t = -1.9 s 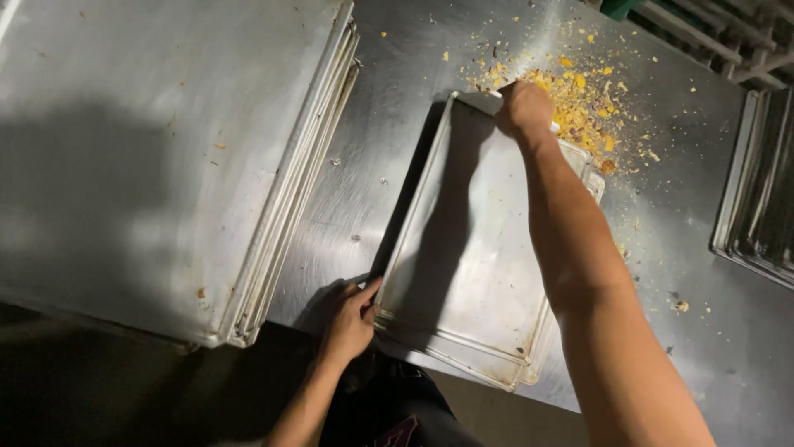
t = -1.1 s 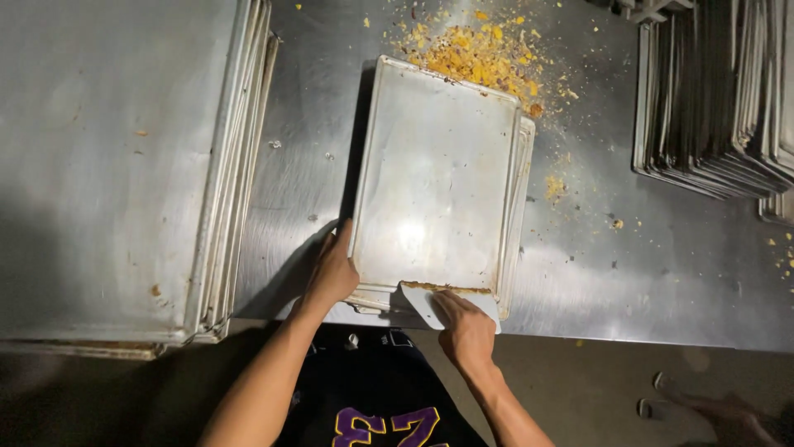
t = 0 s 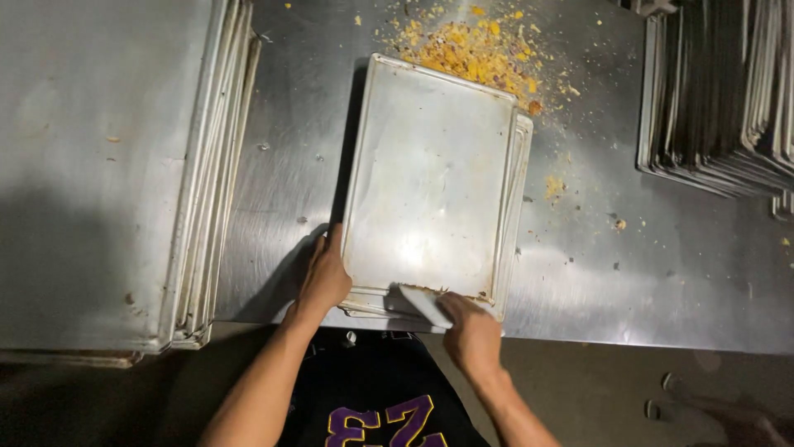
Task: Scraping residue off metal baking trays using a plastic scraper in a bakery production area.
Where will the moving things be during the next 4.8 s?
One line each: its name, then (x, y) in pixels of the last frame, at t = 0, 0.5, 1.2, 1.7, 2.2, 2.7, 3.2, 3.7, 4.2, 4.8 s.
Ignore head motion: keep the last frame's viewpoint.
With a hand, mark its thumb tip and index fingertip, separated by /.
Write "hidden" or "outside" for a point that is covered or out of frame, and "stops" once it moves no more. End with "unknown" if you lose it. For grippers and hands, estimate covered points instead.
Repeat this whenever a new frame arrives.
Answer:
white plastic scraper: (434, 305) (448, 261) (465, 240) (460, 250) (447, 256) (449, 237) (466, 230) (440, 221) (550, 85) (522, 231)
metal baking tray: (428, 181) (432, 183) (405, 139) (407, 177) (404, 172) (409, 170) (405, 166) (419, 184) (412, 186) (420, 184)
left hand: (341, 269)/(336, 222) (336, 276)/(336, 228) (330, 272)/(333, 228) (350, 240)/(336, 202) (348, 240)/(332, 202) (350, 237)/(335, 197) (345, 234)/(331, 195) (341, 231)/(337, 194) (334, 225)/(328, 196) (371, 184)/(363, 176)
right hand: (458, 318)/(442, 291) (466, 281)/(457, 261) (471, 270)/(455, 240) (457, 264)/(449, 249) (461, 259)/(455, 244) (457, 249)/(460, 226) (461, 255)/(454, 226) (452, 237)/(438, 212) (546, 98)/(556, 84) (546, 237)/(546, 223)

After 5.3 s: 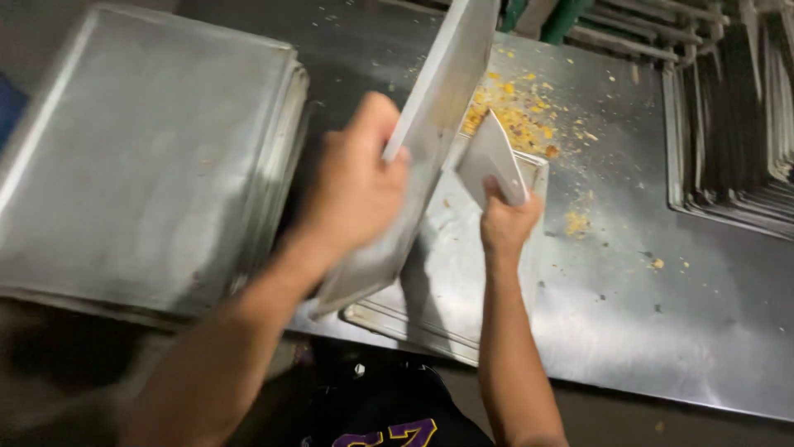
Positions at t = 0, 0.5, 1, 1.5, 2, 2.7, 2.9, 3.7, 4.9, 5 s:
white plastic scraper: (491, 161) (540, 316) (458, 293) (411, 316) (443, 193) (446, 252) (437, 318) (479, 147) (478, 141) (485, 210)
metal baking tray: (424, 149) (147, 180) (161, 170) stops
metal baking tray: (457, 255) (457, 255) (457, 255) (462, 220) (465, 215) (461, 215) (457, 213) (459, 213) stops
left hand: (404, 156)/(393, 141) outside (77, 165)/(74, 136) (375, 289)/(373, 269) (376, 295)/(374, 273) (374, 297)/(372, 274) (375, 298)/(373, 272) (372, 290)/(371, 264) (372, 295)/(371, 270) (373, 295)/(372, 271)
right hand: (491, 181)/(500, 172) (542, 319)/(562, 308) (471, 321)/(466, 294) (428, 331)/(407, 307) (447, 196)/(443, 189) (466, 263)/(443, 245) (459, 328)/(426, 309) (476, 158)/(470, 146) (482, 153)/(488, 146) (487, 215)/(490, 203)

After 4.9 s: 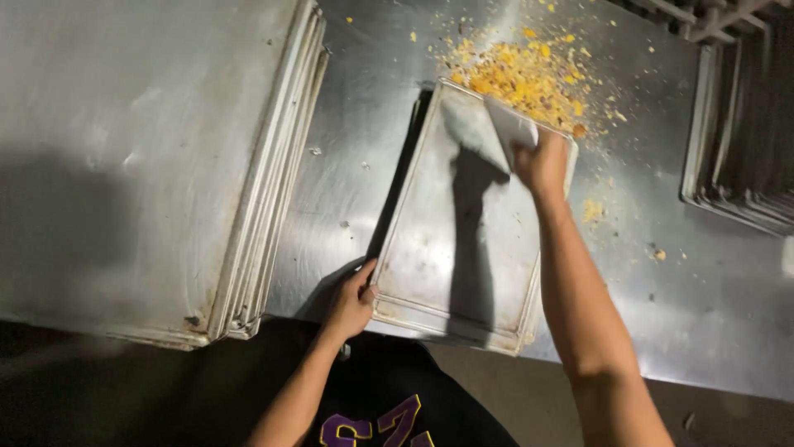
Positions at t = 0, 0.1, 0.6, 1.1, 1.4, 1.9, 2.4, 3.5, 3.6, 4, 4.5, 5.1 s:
white plastic scraper: (512, 130) (511, 213) (478, 302) (545, 99) (622, 182) (624, 187) (600, 252) (445, 323) (440, 325) (421, 282) (489, 95) (464, 340)
metal baking tray: (471, 209) (472, 211) (471, 208) (465, 212) (455, 218) (674, 170) (217, 199) (112, 125) stops
metal baking tray: hidden hidden hidden hidden (610, 286) (610, 286) (610, 286) (479, 231) (476, 221) (483, 210) (465, 211) (474, 205)
left hand: (376, 290)/(376, 262) (376, 290)/(375, 263) (377, 296)/(374, 267) (369, 296)/(367, 268) (353, 256)/(346, 249) (714, 358)/(672, 358) outside (368, 311)/(364, 278) (376, 298)/(369, 268) (373, 299)/(376, 267) (368, 291)/(369, 262) (376, 296)/(373, 266)
right hand: (515, 146)/(522, 138) (512, 219)/(517, 206) (492, 313)/(479, 291) (558, 116)/(554, 104) (620, 187)/(638, 175) (642, 191)/(650, 199) (603, 258)/(620, 249) (468, 354)/(439, 317) (468, 351)/(435, 320) (435, 292)/(420, 273) (498, 105)/(508, 105) (473, 358)/(459, 326)

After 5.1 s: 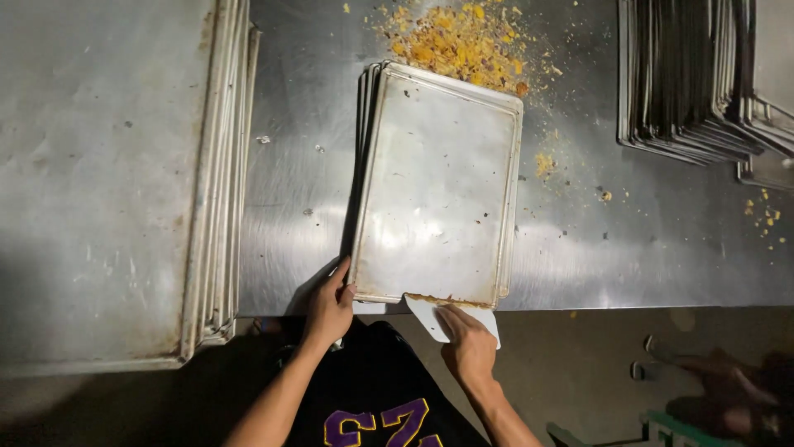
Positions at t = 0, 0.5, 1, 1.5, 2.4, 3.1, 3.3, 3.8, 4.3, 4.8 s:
white plastic scraper: (447, 318) (479, 126) (476, 213) (415, 219) (617, 187) (530, 217) (517, 233) (494, 263) (425, 309) (405, 250)
metal baking tray: (437, 186) (443, 187) (441, 196) (442, 190) (428, 125) (44, 240) (21, 249) (34, 113) (8, 137) (8, 137)
left hand: (356, 288)/(350, 259) (350, 291)/(346, 261) (350, 293)/(343, 265) (349, 288)/(343, 284) (347, 206)/(330, 227) outside outside outside (358, 301)/(341, 282) (359, 290)/(352, 282)
right hand: (457, 334)/(440, 306) (497, 140)/(493, 135) (474, 223)/(463, 197) (421, 218)/(413, 211) (606, 189)/(623, 187) (528, 222)/(548, 207) (520, 241)/(538, 228) (496, 273)/(504, 264) (451, 331)/(428, 302) (415, 253)/(406, 242)

